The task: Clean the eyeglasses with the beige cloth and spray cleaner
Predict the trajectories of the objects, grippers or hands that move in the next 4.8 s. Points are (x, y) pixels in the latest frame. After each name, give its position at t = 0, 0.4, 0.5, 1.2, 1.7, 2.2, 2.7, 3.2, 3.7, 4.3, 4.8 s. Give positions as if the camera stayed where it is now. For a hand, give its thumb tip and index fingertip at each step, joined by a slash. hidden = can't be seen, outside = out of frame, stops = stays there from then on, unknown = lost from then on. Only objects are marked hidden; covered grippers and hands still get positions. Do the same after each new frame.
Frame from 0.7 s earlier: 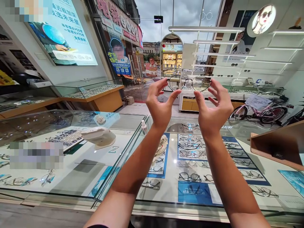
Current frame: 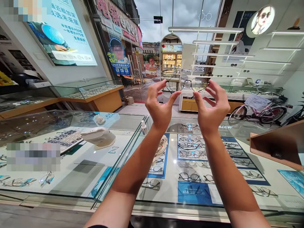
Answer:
thin-rimmed eyeglasses: (187, 84) (186, 87) (186, 87) (174, 126) (172, 127) (173, 129) (177, 137) (180, 145) (173, 133) (173, 132) (176, 140)
left hand: (180, 92)/(167, 82) (179, 93)/(163, 80) (179, 97)/(160, 82) (170, 133)/(156, 123) (170, 134)/(158, 124) (171, 136)/(159, 125) (175, 142)/(170, 125) (179, 150)/(176, 131) (169, 136)/(160, 121) (170, 135)/(163, 122) (175, 143)/(171, 128)
right hand: (197, 94)/(209, 77) (196, 98)/(208, 81) (205, 96)/(212, 81) (194, 128)/(191, 122) (190, 131)/(188, 127) (190, 131)/(186, 128) (187, 135)/(182, 137) (180, 147)/(183, 147) (186, 134)/(181, 134) (187, 134)/(180, 133) (185, 138)/(181, 144)

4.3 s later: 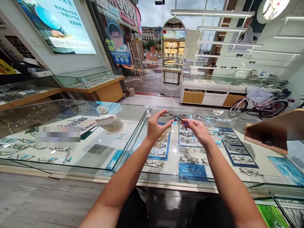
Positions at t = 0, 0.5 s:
thin-rimmed eyeglasses: (176, 119) (178, 125)
left hand: (173, 121)/(167, 110) (177, 127)/(174, 115)
right hand: (188, 121)/(182, 120) (186, 124)/(182, 129)

